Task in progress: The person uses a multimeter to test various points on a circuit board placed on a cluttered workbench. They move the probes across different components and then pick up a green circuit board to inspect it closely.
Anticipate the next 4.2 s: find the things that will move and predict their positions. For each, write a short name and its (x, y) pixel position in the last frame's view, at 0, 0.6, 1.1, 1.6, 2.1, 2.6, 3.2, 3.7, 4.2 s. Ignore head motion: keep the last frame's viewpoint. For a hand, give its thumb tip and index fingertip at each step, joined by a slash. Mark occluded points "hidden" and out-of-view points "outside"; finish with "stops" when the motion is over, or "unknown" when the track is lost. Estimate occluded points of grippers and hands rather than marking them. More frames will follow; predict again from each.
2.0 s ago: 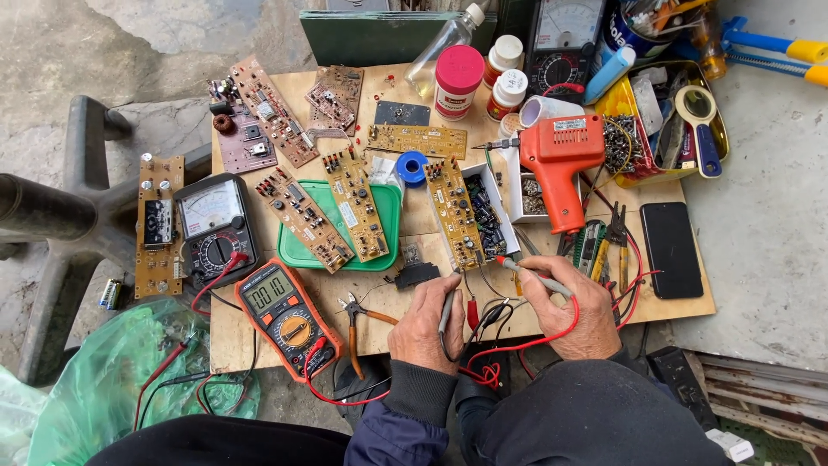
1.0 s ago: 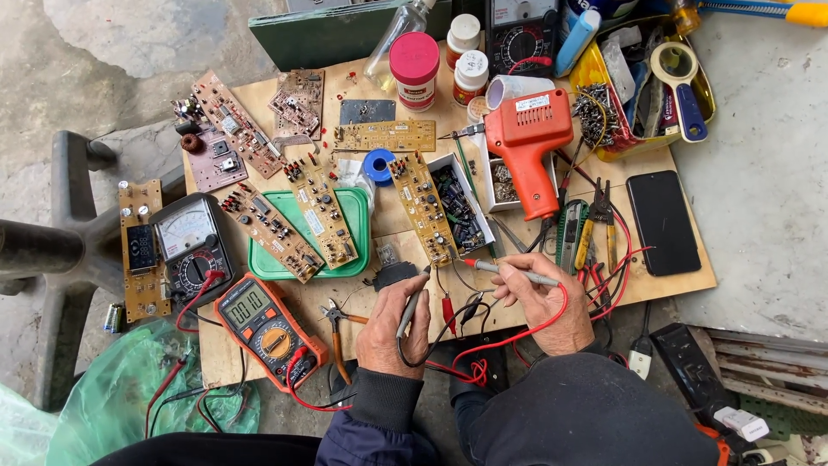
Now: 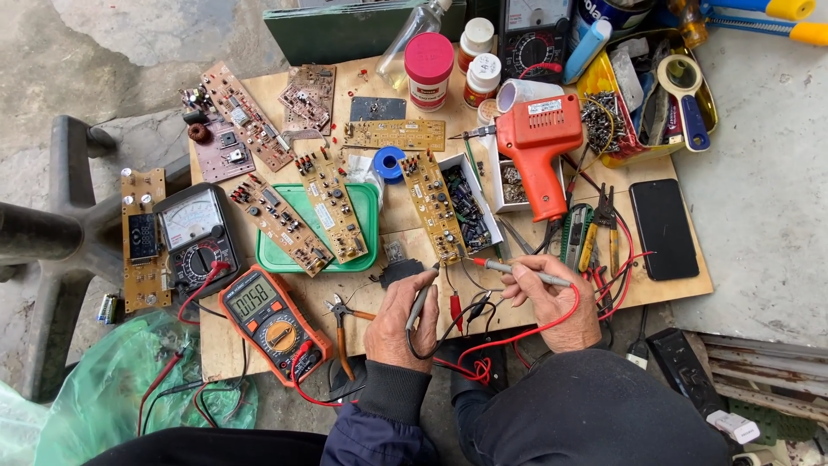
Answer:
grey multimeter probe with red tip: (523, 272) (527, 262) (526, 263) (525, 265) (524, 266) (530, 265) (535, 248) stops
grey multimeter probe with black tip: (419, 300) (412, 304) (417, 303) (417, 305) (431, 313) (438, 310) (451, 303) stops
right hand: (520, 274)/(512, 267) (528, 263)/(523, 257) (529, 264)/(523, 257) (528, 264)/(522, 257) (526, 266)/(520, 259) (533, 263)/(531, 258) (535, 247)/(533, 245) stops

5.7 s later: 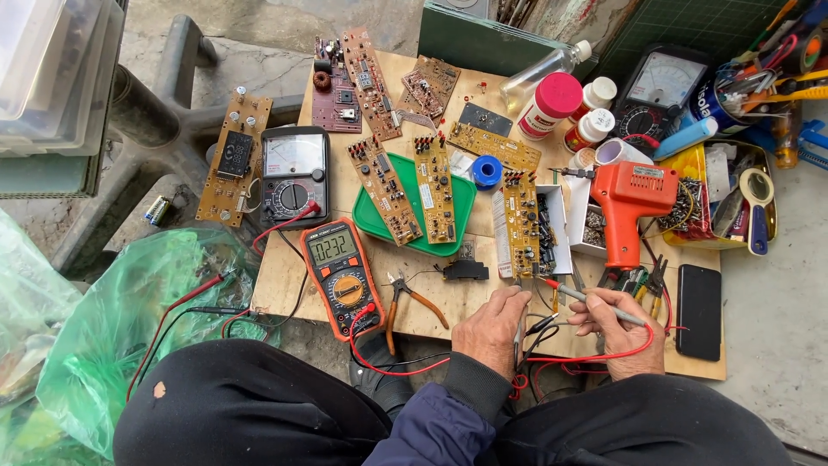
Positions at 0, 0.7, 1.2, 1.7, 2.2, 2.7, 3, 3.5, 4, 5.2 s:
grey multimeter probe with red tip: (594, 303) (592, 303) (606, 304) (585, 295) (581, 292) (585, 289) (585, 288) (583, 290) stops
right hand: (595, 303)/(588, 296) (594, 302)/(587, 296) (607, 302)/(601, 295) (583, 295)/(577, 285) stops

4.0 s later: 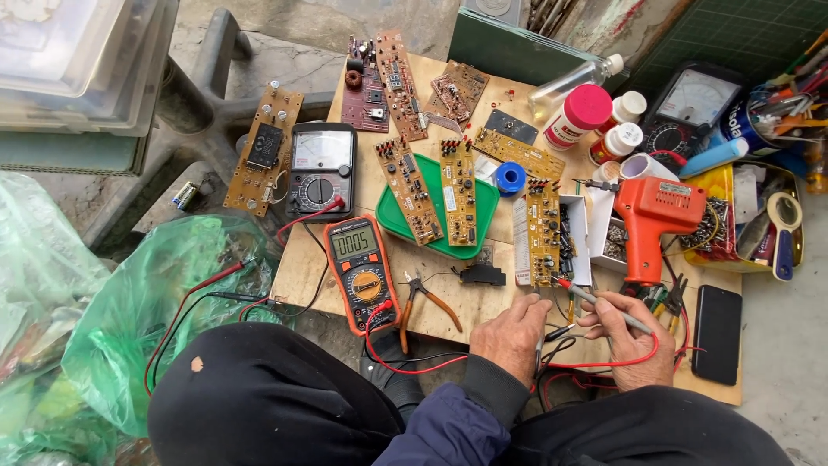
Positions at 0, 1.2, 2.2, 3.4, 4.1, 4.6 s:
grey multimeter probe with red tip: (604, 307) (607, 308) (607, 302) (597, 302) (601, 303) (622, 308)
right hand: (605, 308)/(600, 299) (604, 309)/(599, 297) (606, 304)/(599, 292) (597, 304)/(588, 294) (601, 305)/(593, 295) (625, 310)/(615, 299)

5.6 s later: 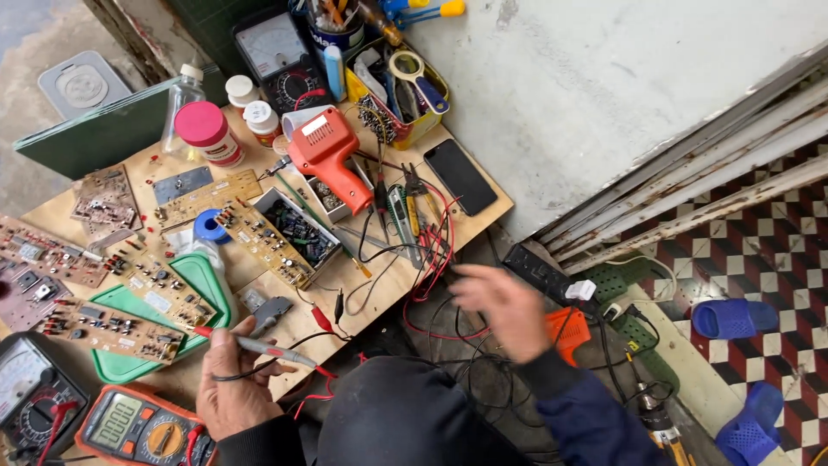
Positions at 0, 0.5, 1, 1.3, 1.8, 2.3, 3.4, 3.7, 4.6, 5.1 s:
grey multimeter probe with red tip: (259, 347) (236, 346) (239, 374) (277, 373) (258, 370) (239, 368) stops
grey multimeter probe with black tip: (239, 349) (226, 351) (216, 395) (250, 392) hidden hidden hidden hidden hidden hidden
long circuit board with tan top and green underside: (265, 243) (265, 243) (265, 243) (265, 243) (265, 243) (265, 243) (251, 260) (240, 263) (172, 337) (175, 339)
left hand: (216, 338)/(240, 327) (194, 346)/(218, 341) (199, 380)/(228, 367) (252, 371)/(272, 378) (278, 319)/(253, 315) (303, 294)/(232, 302) (284, 261)/(231, 281) (267, 262)/(225, 280) (191, 349)/(205, 321) (237, 384)/(248, 356)
right hand: (475, 289)/(461, 270) (550, 284)/(543, 269) (550, 283)/(560, 278) (546, 290)/(554, 283) (526, 256)/(521, 218) (288, 297)/(278, 254) (311, 287)/(309, 264) (322, 284)/(322, 261) (268, 369)/(260, 328) (253, 385)/(241, 326)

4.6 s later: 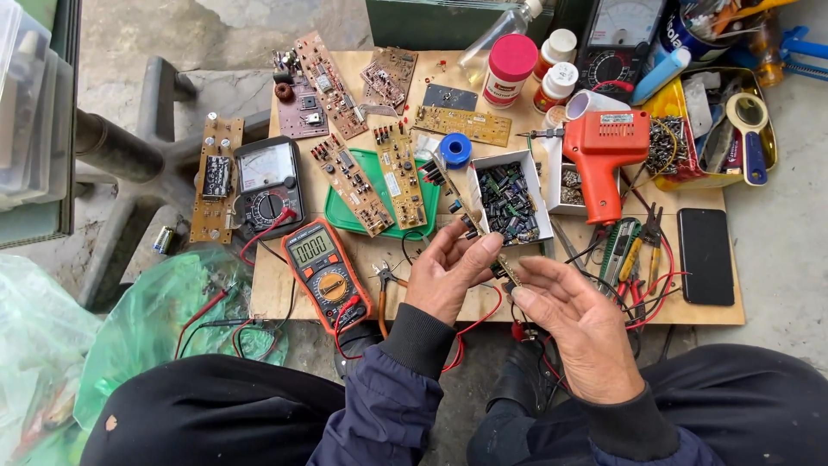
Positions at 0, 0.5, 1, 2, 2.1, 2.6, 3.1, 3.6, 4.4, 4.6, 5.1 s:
long circuit board with tan top and green underside: (471, 224) (475, 227) (472, 232) (465, 232) stops
left hand: (488, 246)/(471, 223) (479, 292)/(486, 274) (480, 293)/(484, 278) (481, 293)/(489, 284) (483, 294)/(489, 285) (481, 292)/(486, 288) (478, 290)/(489, 289) (490, 299)/(491, 286) stops
right hand: (525, 305)/(524, 265) (510, 308)/(541, 258) (506, 308)/(531, 262) (501, 308)/(527, 266) (502, 308)/(526, 265) (501, 310)/(521, 268) stops

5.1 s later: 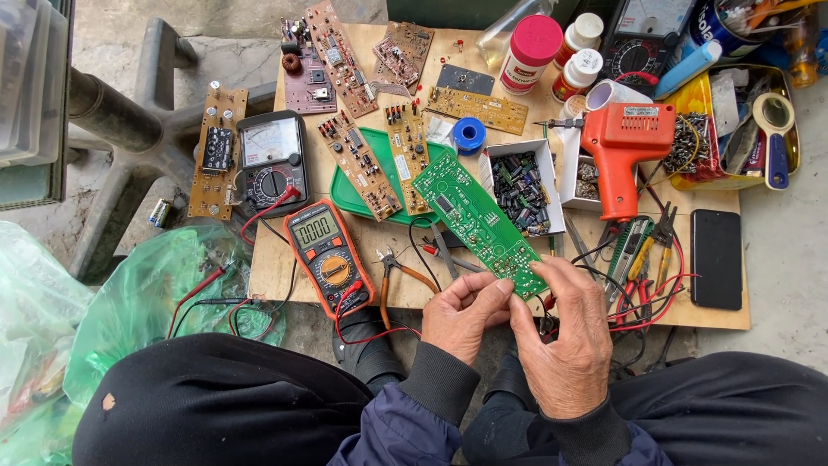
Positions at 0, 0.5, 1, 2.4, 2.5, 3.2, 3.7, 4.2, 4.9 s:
left hand: (501, 291)/(497, 282) (497, 287)/(499, 279) (491, 283)/(500, 281) (496, 286)/(497, 280) (496, 286)/(498, 280) (478, 272)/(482, 259) (481, 270)/(492, 266) (480, 272)/(492, 272) (485, 277)/(490, 266)

